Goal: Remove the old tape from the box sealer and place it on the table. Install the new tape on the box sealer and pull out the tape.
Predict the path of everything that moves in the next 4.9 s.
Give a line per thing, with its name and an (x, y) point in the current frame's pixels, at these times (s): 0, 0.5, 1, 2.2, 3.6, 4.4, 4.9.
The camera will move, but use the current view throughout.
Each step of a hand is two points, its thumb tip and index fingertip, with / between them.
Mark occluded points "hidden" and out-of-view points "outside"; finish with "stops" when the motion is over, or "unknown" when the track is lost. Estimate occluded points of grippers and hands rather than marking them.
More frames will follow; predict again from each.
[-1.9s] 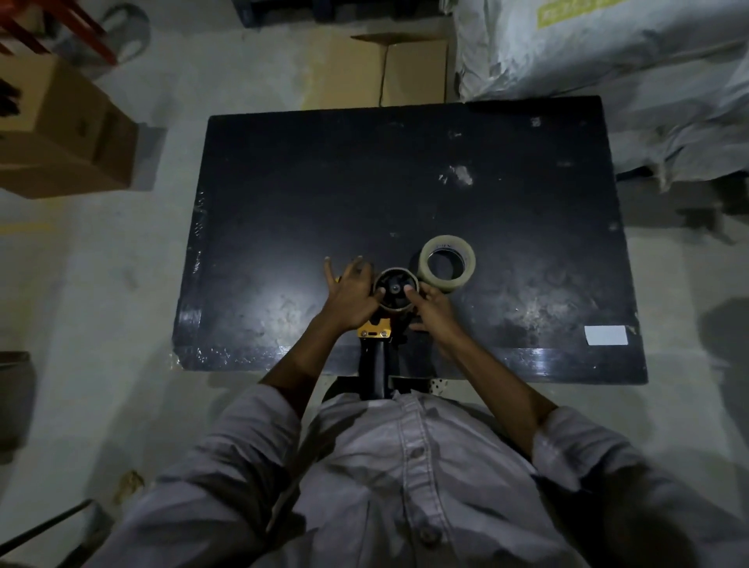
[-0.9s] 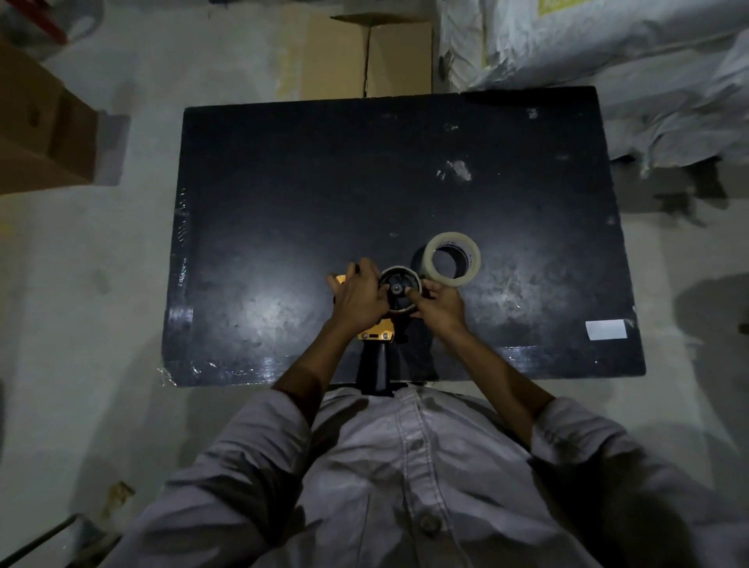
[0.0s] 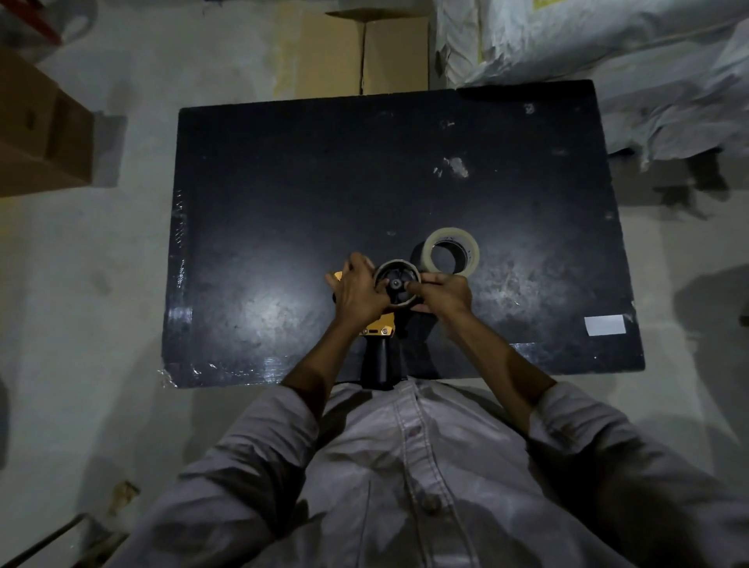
empty tape core: (397, 283) (398, 282) (400, 284) (411, 281) (455, 331) stops
full roll of clear tape: (449, 254) (449, 254) (449, 254) (449, 254) (449, 254) (449, 253) (453, 238)
left hand: (386, 279)/(369, 266) (390, 279)/(370, 259) (392, 281)/(369, 260) (403, 279)/(376, 254) (390, 313)/(413, 295) (366, 303)/(365, 284) (372, 281)/(368, 264)
right hand: (408, 285)/(412, 281) (400, 281)/(409, 281) (399, 280)/(417, 278) (412, 275)/(424, 274) (469, 288)/(470, 282) (440, 285)/(449, 228) (435, 263)/(463, 205)

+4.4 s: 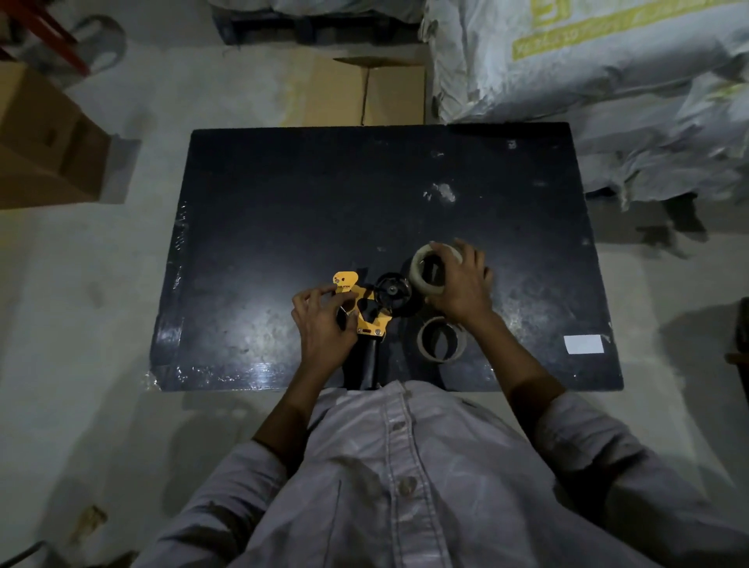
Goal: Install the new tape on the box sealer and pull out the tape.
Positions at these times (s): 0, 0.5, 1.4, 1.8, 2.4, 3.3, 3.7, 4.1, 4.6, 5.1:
full roll of clear tape: (435, 268) (439, 254) (385, 280) (388, 281) (398, 286) (394, 286) stops
left hand: (354, 311)/(354, 293) (360, 289)/(358, 274) (370, 277)/(368, 270) (368, 267)/(370, 257) (379, 274)/(379, 259) (376, 275)/(371, 263) (375, 274)/(363, 271) (385, 281)/(372, 268) (402, 315)/(376, 262) (397, 315)/(370, 260)
right hand: (426, 296)/(436, 243) (421, 274)/(448, 222) (389, 255)/(414, 270) (410, 280)/(417, 306) (421, 286)/(428, 307) (415, 286)/(421, 302) (411, 284)/(419, 295) (415, 284)/(427, 286) (412, 275)/(420, 282) (412, 277)/(419, 284)

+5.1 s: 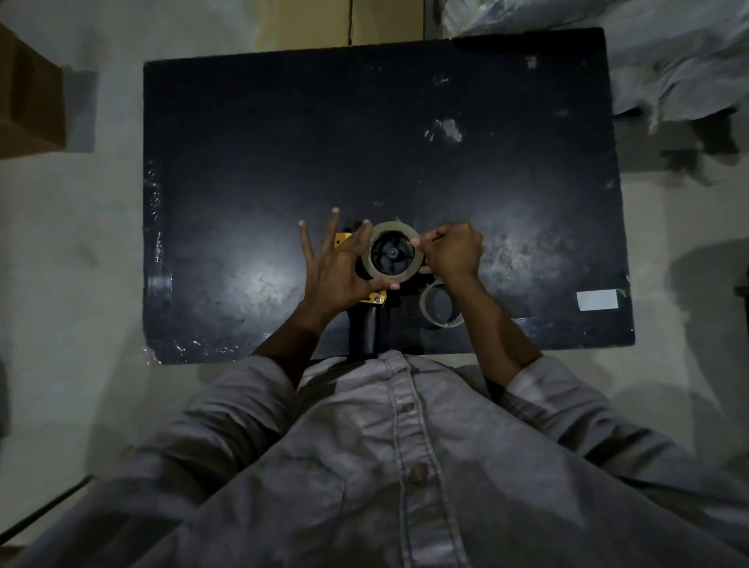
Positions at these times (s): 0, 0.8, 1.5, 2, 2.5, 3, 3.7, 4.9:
yellow and black tape dispenser: (370, 289) (367, 289) (363, 280) (364, 280) (365, 286) (361, 284) (355, 284) (367, 286)
left hand: (398, 280)/(365, 218) (404, 279)/(372, 220) (380, 229)/(383, 211) (375, 229)/(379, 216) (363, 258)/(359, 251) (334, 266)/(337, 256) (338, 273)/(339, 265) (362, 265)/(356, 264)
right hand: (414, 237)/(421, 244) (417, 236)/(423, 238) (392, 279)/(396, 262) (410, 276)/(403, 263) (439, 254)/(421, 248) (382, 279)/(379, 271) (345, 289)/(361, 277) (367, 316)/(401, 338)

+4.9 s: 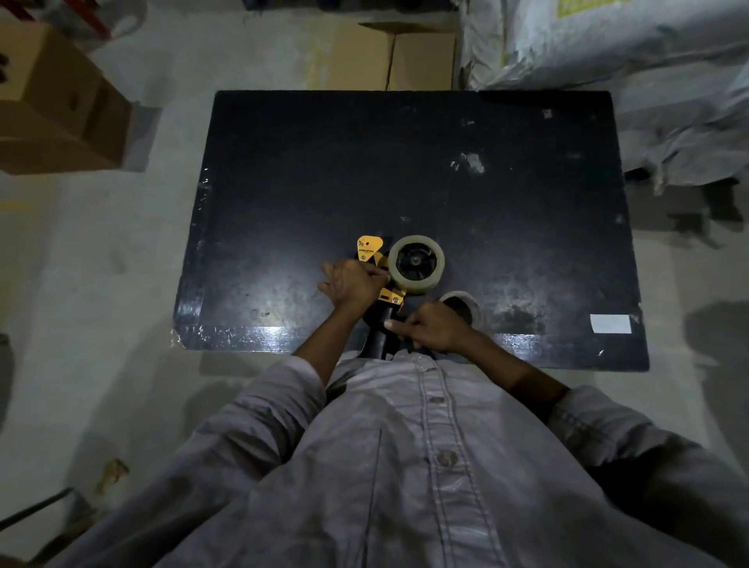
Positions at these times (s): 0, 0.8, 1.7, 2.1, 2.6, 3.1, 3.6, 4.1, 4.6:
yellow and black tape dispenser: (390, 289) (377, 277) (371, 281) (370, 283) (367, 284) (364, 287) (364, 289) (366, 294) (364, 299)
full roll of clear tape: (417, 262) (388, 242) (376, 245) (372, 247) (370, 246) (365, 250) (364, 251) (366, 256) (367, 262)
left hand: (386, 271)/(380, 270) (378, 264)/(364, 269) (345, 291)/(340, 287) (341, 296)/(337, 292) (323, 305)/(323, 307) (321, 312)/(320, 310) (322, 316)/(321, 314) (319, 313)/(318, 310) (328, 308)/(336, 316)
right hand: (388, 315)/(418, 342) (390, 307)/(412, 332) (393, 305)/(418, 327) (393, 306)/(417, 329) (395, 303)/(426, 322) (353, 313)/(385, 271) (346, 309)/(390, 279) (357, 315)/(380, 308) (395, 281)/(366, 324)

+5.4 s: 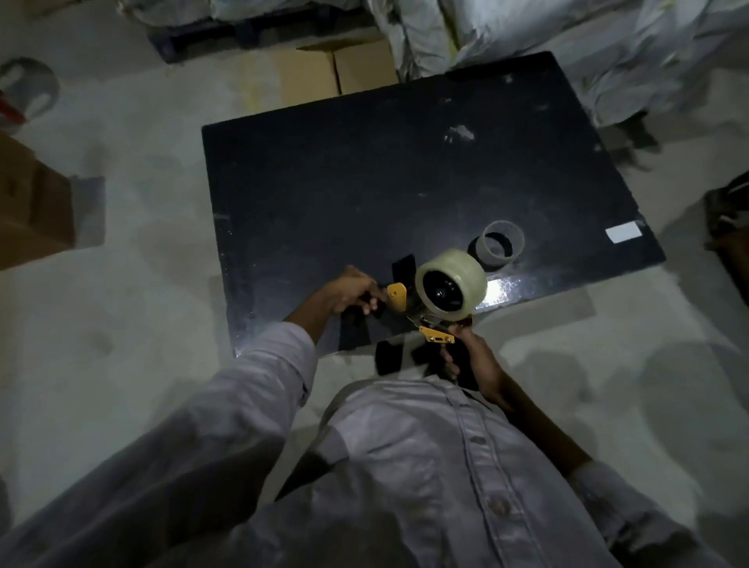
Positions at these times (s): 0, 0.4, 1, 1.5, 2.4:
yellow and black tape dispenser: (432, 324) (440, 349) (465, 384) (496, 397) (482, 306)
full roll of clear tape: (451, 285) (450, 321) (462, 369) (503, 378) (448, 309)
left hand: (376, 296)/(372, 298) (386, 282)/(374, 287) (390, 282)/(359, 282) (393, 283)/(360, 288) (374, 277)/(368, 292)
right hand: (452, 324)/(444, 340) (461, 357)/(466, 371) (483, 401)/(480, 404) (500, 397)/(486, 417) (489, 338)/(510, 338)

